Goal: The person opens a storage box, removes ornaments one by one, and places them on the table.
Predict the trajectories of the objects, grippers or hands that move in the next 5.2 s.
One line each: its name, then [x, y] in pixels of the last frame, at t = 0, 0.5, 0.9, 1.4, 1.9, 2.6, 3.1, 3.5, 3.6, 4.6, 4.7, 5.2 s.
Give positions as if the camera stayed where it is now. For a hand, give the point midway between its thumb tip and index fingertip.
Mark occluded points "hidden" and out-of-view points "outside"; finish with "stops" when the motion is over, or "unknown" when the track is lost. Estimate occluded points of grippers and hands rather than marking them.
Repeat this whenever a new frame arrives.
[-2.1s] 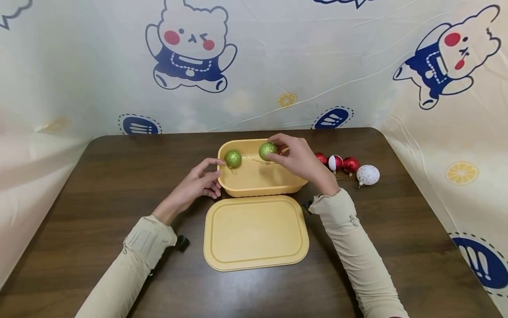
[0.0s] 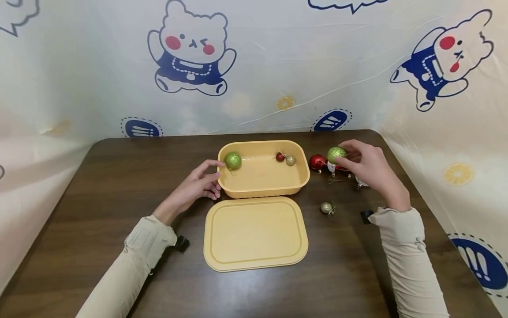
green glitter ball ornament: [337, 156] [347, 165] [347, 173] [348, 176] [348, 176] [345, 178] stops
right hand: [331, 154] [339, 163] [340, 172] [342, 173] [341, 174] [339, 173] [334, 166] [313, 158] [307, 157] [235, 156] [232, 157] [221, 161]

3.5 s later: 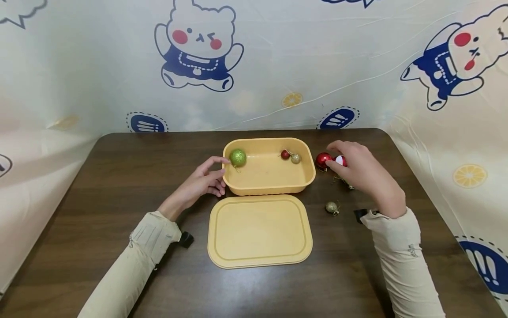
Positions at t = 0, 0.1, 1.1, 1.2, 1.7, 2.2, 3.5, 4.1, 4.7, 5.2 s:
green glitter ball ornament: [238, 158] [238, 158] [238, 158] [238, 158] [237, 158] [238, 165] [244, 160] [247, 157] [251, 156] [258, 151]
right hand: [320, 157] [314, 156] [240, 153] [237, 154] [227, 158] [224, 165] [230, 160] [234, 156] [238, 154] [245, 150]

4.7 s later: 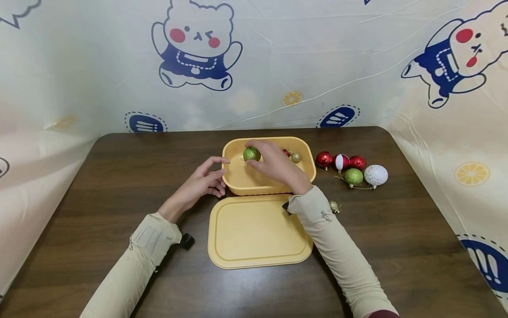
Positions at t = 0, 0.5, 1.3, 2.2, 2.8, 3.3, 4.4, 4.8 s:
green glitter ball ornament: [252, 155] [258, 151] [283, 147] [304, 153] [320, 152] [338, 154] [334, 167] [334, 168]
right hand: [238, 154] [245, 150] [270, 145] [291, 153] [309, 151] [329, 151] [325, 167] [325, 167]

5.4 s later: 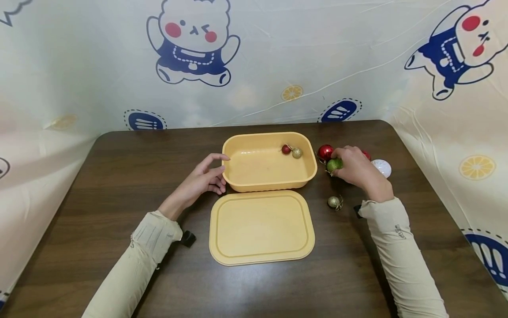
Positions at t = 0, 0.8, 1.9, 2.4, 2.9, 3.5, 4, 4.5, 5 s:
right hand: [326, 164] [327, 159] [305, 153] [284, 152] [279, 158] [280, 163] [282, 163] stops

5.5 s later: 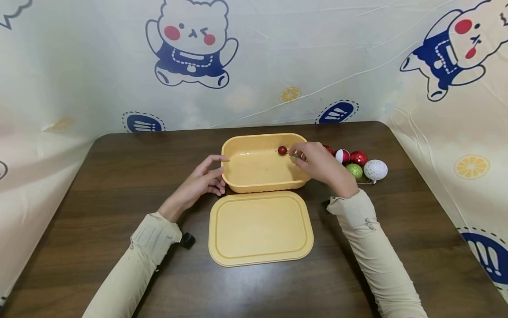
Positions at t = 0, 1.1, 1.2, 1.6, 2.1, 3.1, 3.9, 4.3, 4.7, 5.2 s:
small gold ball ornament: [298, 155] [310, 152] [313, 155] [320, 160] [334, 166] [350, 189] [345, 192] [354, 193] stops
right hand: [284, 158] [301, 152] [303, 155] [311, 159] [324, 165] [339, 188] [336, 186] [342, 180] [342, 171] [333, 161]

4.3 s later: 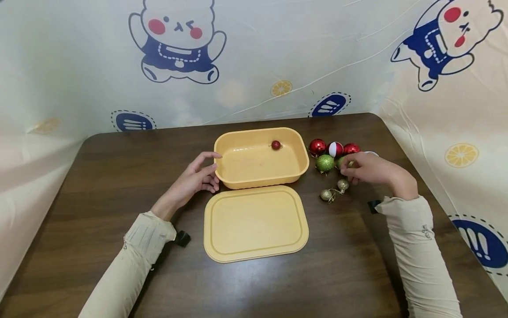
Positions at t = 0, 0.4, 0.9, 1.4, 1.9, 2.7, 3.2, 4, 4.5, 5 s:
small red ball ornament: [275, 145] [275, 145] [275, 145] [275, 145] [275, 145] [274, 146] [275, 156] [275, 158] [275, 156] [285, 148]
right hand: [335, 174] [335, 164] [326, 155] [293, 139] [276, 143] [265, 150] [265, 158] [265, 161] [264, 158] [275, 148]

